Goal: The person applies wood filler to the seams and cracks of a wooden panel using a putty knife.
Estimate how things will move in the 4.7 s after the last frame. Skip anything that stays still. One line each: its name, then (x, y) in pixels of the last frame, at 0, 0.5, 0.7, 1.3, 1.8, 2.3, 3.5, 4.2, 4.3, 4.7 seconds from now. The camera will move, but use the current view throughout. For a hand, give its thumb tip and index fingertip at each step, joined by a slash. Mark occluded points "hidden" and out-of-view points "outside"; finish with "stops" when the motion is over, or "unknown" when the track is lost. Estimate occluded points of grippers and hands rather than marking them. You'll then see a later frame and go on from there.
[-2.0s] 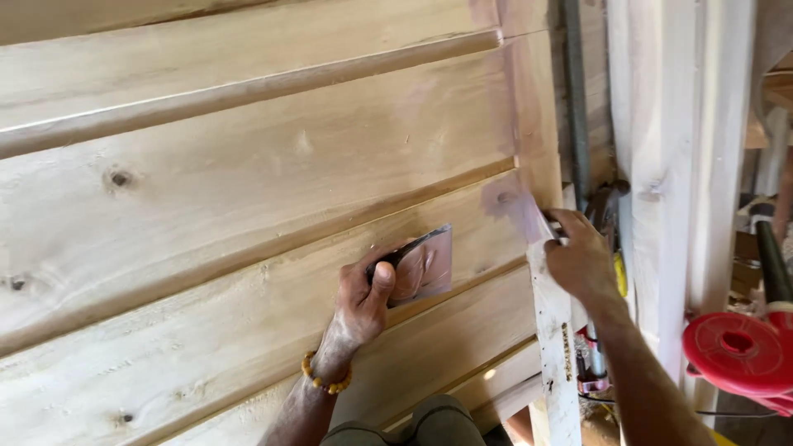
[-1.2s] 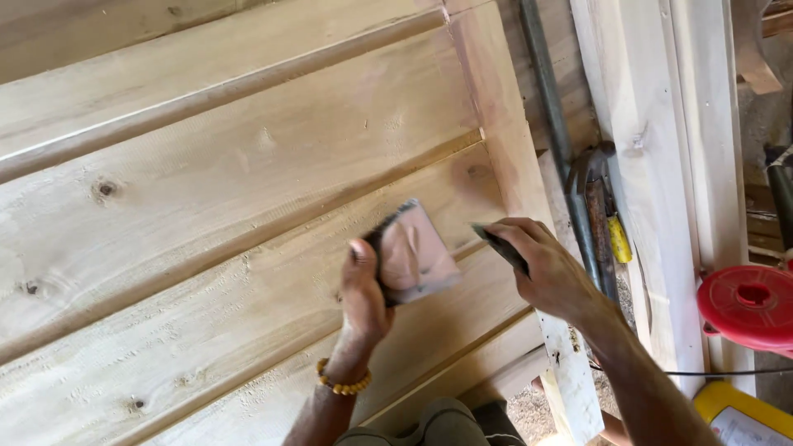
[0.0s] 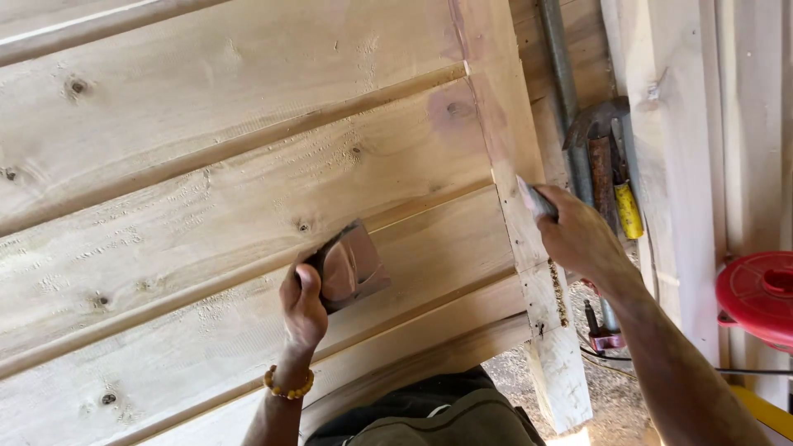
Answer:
wide steel scraper used as a filler palette: (346, 265) (345, 266) (340, 264) (339, 268) (343, 269) (352, 268) (426, 317) (348, 319) (347, 325) (367, 336)
putty knife with a black grip: (535, 199) (526, 180) (518, 200) (509, 203) (513, 247) (512, 260) (464, 328) (525, 238) (493, 240) (501, 280)
left hand: (306, 264)/(326, 249) (311, 270)/(331, 251) (308, 272)/(331, 254) (308, 268)/(334, 252) (310, 267)/(337, 252) (317, 266)/(339, 250) (415, 278)/(427, 282) (292, 306)/(325, 303) (290, 311)/(326, 302) (316, 319)/(345, 314)
right hand: (544, 221)/(538, 195) (543, 212)/(527, 177) (539, 231)/(521, 193) (514, 232)/(510, 197) (516, 269)/(517, 236) (522, 276)/(517, 252) (487, 368)/(441, 351) (524, 268)/(503, 236) (505, 260)/(493, 230) (521, 303)/(488, 274)

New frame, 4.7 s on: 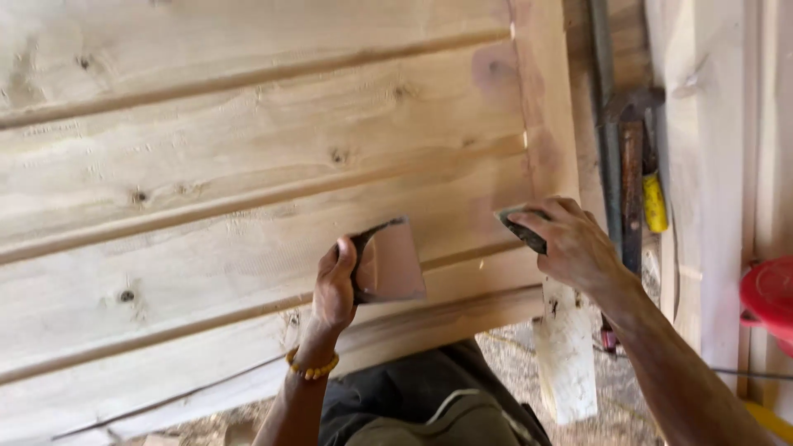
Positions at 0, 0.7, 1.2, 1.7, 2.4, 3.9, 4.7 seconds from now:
wide steel scraper used as a filler palette: (385, 263) (512, 306) (459, 266) (452, 191) (458, 187) (451, 196) (503, 314)
putty knife with a black grip: (523, 227) (563, 335) (544, 343) (550, 256) (571, 283) (533, 295) (533, 355)
left hand: (339, 235)/(366, 242) (487, 257)/(512, 265) (452, 221)/(455, 234) (434, 167)/(440, 176) (441, 163)/(446, 170) (431, 167)/(437, 178) (520, 278)/(517, 292)
right hand: (541, 251)/(510, 219) (557, 354)/(560, 332) (535, 353)/(526, 320) (549, 285)/(555, 248) (577, 304)/(569, 269) (524, 316)/(531, 283) (507, 380)/(522, 345)

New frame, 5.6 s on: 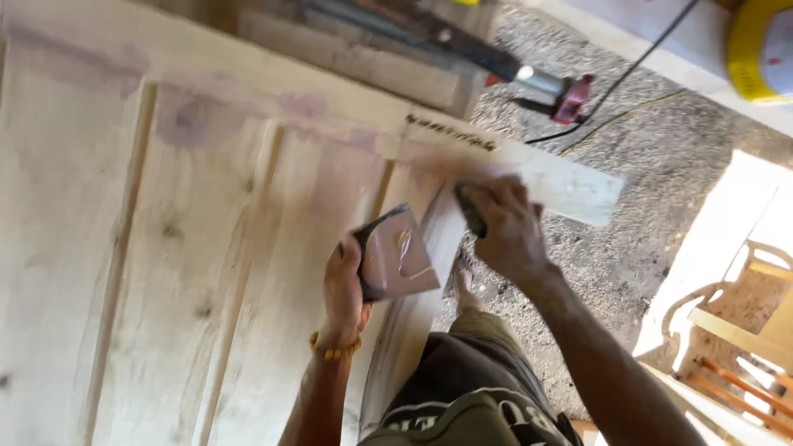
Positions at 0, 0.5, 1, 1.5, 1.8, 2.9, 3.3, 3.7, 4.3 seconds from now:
wide steel scraper used as a filler palette: (395, 254) (510, 303) (489, 269) (445, 286) (474, 293) outside outside outside outside
putty knife with a black grip: (471, 207) (576, 318) (591, 281) (597, 213) (585, 274) outside outside outside (272, 354)
left hand: (340, 241)/(375, 234) (471, 258)/(497, 262) (464, 234)/(478, 231) (399, 269)/(430, 254) (433, 278)/(459, 266) outside outside outside outside
right hand: (483, 232)/(464, 200) (554, 334)/(565, 310) (585, 305)/(560, 292) (600, 243)/(591, 206) (600, 290)/(579, 262) outside outside outside (309, 348)/(256, 355)

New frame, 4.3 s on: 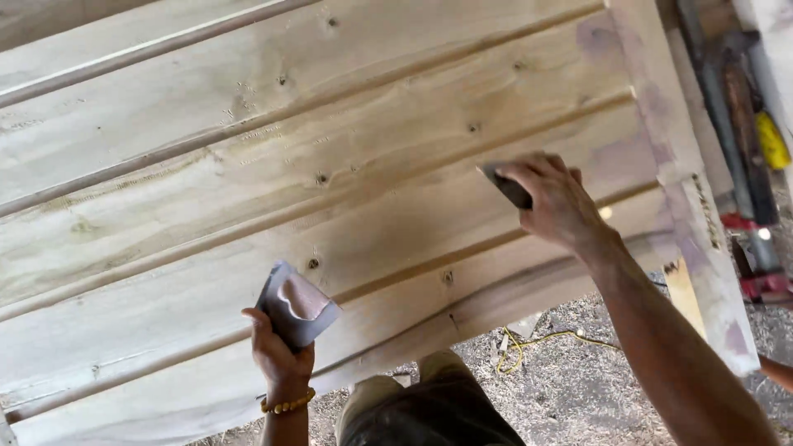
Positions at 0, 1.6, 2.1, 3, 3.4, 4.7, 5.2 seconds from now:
wide steel scraper used as a filler palette: (296, 306) hidden hidden (297, 215) (259, 234) (170, 239) (208, 220)
putty knife with a black grip: (506, 185) (502, 66) outside (378, 34) (335, 21) (243, 123) (220, 167)
right hand: (528, 207)/(502, 173) (520, 76)/(505, 66) (560, 14)/outside (401, 41)/(372, 17) (348, 32)/(330, 17) (258, 121)/(236, 111) (243, 183)/(192, 164)

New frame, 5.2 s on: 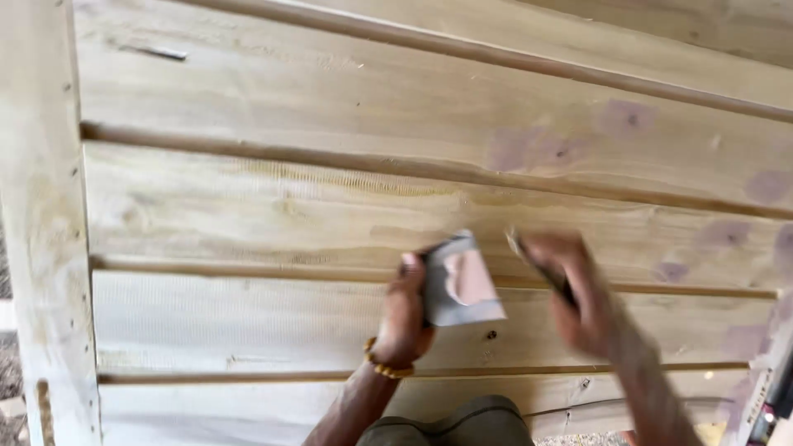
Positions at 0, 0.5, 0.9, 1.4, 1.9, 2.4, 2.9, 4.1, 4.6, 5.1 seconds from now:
wide steel scraper used as a filler palette: (458, 282) (560, 434) outside outside outside outside (330, 426) (231, 360) (101, 332) (94, 338)
putty knife with a black grip: (540, 265) outside outside outside (481, 346) (452, 355) (524, 278) (242, 156) (143, 78) (109, 109)
left hand: (407, 254)/(440, 248) (558, 390)/(565, 397) (621, 441)/(621, 438) outside/(494, 444) outside (279, 438)/(310, 433) (286, 397)/(313, 398) (172, 347)/(217, 336) (49, 356)/(100, 325) (40, 355)/(95, 324)
right hand: (543, 283)/(520, 252) outside outside outside (481, 385)/(469, 352) (462, 376)/(453, 341) (533, 297)/(519, 268) (271, 176)/(230, 138) (168, 113)/(142, 77) (135, 126)/(91, 92)

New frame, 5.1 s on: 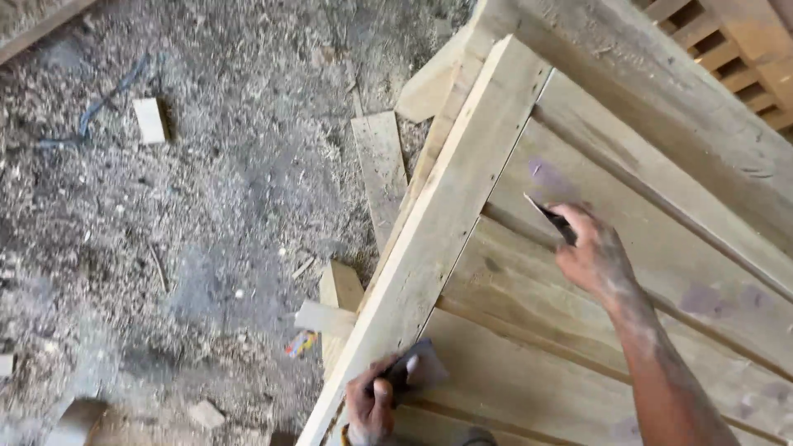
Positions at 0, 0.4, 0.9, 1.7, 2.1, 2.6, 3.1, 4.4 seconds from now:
wide steel scraper used as a filler palette: (415, 369) (458, 373) (459, 409) (335, 412) (343, 409) (347, 411) (349, 415) (346, 420)
putty knife with a black grip: (551, 219) (498, 382) (493, 396) (474, 275) (470, 273) (483, 281) (494, 260) (440, 314)
left hand: (381, 374)/(391, 352) (411, 341)/(443, 331) (442, 401)/(453, 372) outside/(308, 409) outside/(316, 405) (322, 445)/(317, 400) outside/(320, 403) outside/(328, 406)
right hand: (568, 238)/(551, 207) (511, 409)/(486, 399) (526, 426)/(469, 406) (516, 303)/(465, 290) (511, 306)/(458, 287) (526, 310)/(469, 291) (533, 281)/(477, 270) (453, 317)/(422, 303)

